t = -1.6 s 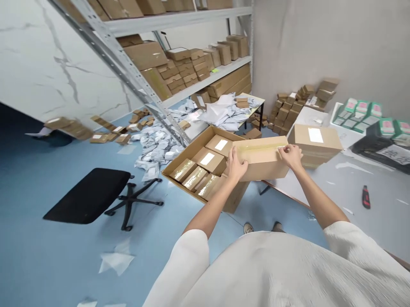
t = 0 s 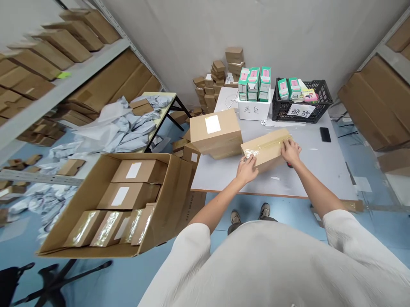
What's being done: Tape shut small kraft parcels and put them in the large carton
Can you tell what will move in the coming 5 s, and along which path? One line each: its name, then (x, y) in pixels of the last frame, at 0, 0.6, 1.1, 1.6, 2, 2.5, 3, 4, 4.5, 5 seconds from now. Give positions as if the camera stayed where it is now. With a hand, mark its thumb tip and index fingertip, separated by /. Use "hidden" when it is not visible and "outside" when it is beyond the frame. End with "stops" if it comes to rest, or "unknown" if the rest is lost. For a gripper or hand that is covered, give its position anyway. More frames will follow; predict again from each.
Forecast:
long kraft box with tape seam: (268, 149) (278, 139) (271, 140) stops
wide kraft parcel with white label: (215, 130) (215, 130) (211, 123) (207, 125) (207, 126) (212, 152) (213, 170) (203, 176) (199, 170) (199, 159)
left hand: (206, 170)/(207, 160) (206, 160)/(206, 148) (160, 143)/(161, 135) (156, 142)/(156, 133) (154, 149)/(152, 138) (153, 176)/(151, 166) (159, 191)/(160, 182) (158, 197)/(158, 185) (160, 197)/(158, 183) (162, 182)/(160, 171)
right hand: (232, 149)/(231, 143) (222, 143)/(221, 136) (188, 135)/(191, 128) (187, 135)/(190, 128) (184, 137)/(187, 129) (184, 162)/(187, 153) (188, 177)/(190, 169) (173, 182)/(175, 172) (169, 175)/(170, 167) (177, 167)/(178, 162)

